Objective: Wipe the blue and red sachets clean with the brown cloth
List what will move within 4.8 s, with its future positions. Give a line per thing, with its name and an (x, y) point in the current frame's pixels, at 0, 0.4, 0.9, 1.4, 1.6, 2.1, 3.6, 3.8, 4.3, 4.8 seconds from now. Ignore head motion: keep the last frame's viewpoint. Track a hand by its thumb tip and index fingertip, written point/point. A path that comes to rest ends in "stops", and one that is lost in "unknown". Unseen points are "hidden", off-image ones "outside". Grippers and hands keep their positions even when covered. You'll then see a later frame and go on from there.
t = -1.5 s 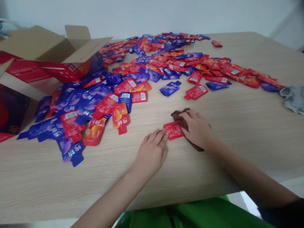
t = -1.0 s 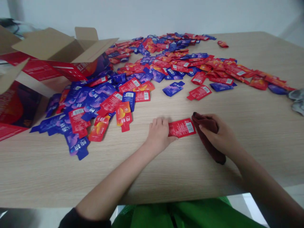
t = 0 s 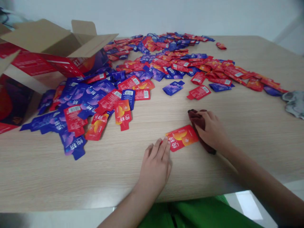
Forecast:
brown cloth: (199, 125) (183, 128) (187, 122) (182, 120) (188, 120) (207, 131) (209, 132) (215, 126) (181, 126) (171, 130)
red sachet: (181, 137) (178, 139) (177, 137) (177, 136) (177, 136) (179, 136) (126, 111) stops
blue sachet: (173, 88) (173, 88) (173, 88) (173, 88) (173, 88) (173, 88) (185, 142) (185, 141) (176, 141) (168, 142)
left hand: (167, 159)/(170, 143) (169, 158)/(171, 144) (168, 158)/(169, 143) (168, 158)/(170, 143) (168, 158)/(170, 144) (168, 158)/(169, 142) (163, 143)/(171, 132) (164, 145)/(172, 135) (169, 161)/(167, 141) (169, 161)/(167, 142)
right hand: (193, 123)/(192, 115) (180, 133)/(178, 122) (185, 129)/(183, 119) (179, 127)/(177, 117) (181, 128)/(179, 116) (200, 129)/(198, 121) (197, 129)/(193, 131) (205, 117)/(201, 107) (178, 132)/(179, 123) (169, 138)/(168, 127)

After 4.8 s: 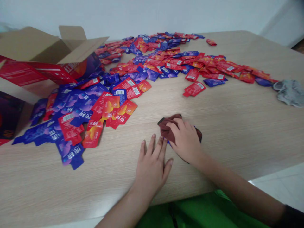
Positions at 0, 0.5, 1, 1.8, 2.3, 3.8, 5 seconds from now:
brown cloth: (170, 129) (168, 131) (196, 125) (212, 137) (215, 132) (173, 115) (181, 124)
blue sachet: (169, 141) (192, 129) (181, 135) (186, 134) (179, 132) (169, 132) (171, 131)
left hand: (172, 159)/(167, 140) (171, 158)/(167, 141) (172, 158)/(169, 139) (177, 140)/(172, 129) (170, 149)/(173, 142) (169, 152)/(165, 138) (169, 153)/(166, 137)
right hand: (169, 136)/(167, 126) (170, 137)/(167, 127) (191, 125)/(190, 115) (204, 134)/(202, 126) (207, 127)/(207, 119) (172, 125)/(167, 115) (180, 127)/(176, 118)

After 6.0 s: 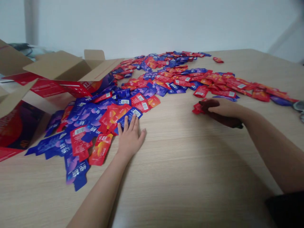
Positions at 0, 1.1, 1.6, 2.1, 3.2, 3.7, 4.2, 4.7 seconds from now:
brown cloth: (219, 114) (187, 138) (186, 141) (193, 133) (212, 148) (224, 148) (212, 152) (214, 145)
blue sachet: (129, 118) (144, 132) stops
red sachet: (200, 108) (184, 155) (183, 156) (185, 152) (190, 155) (193, 153) (196, 161) (195, 161)
left hand: (144, 129)/(138, 119) (170, 180)/(176, 161) (172, 178)/(176, 160) (174, 176)/(176, 159) (171, 173)/(177, 160) (181, 160)/(177, 151) (182, 180)/(182, 165) (179, 185)/(181, 166)
right hand: (209, 111)/(202, 105) (188, 147)/(183, 135) (187, 149)/(181, 138) (193, 141)/(188, 129) (202, 144)/(193, 133) (211, 144)/(207, 133) (199, 152)/(196, 137) (208, 141)/(206, 131)

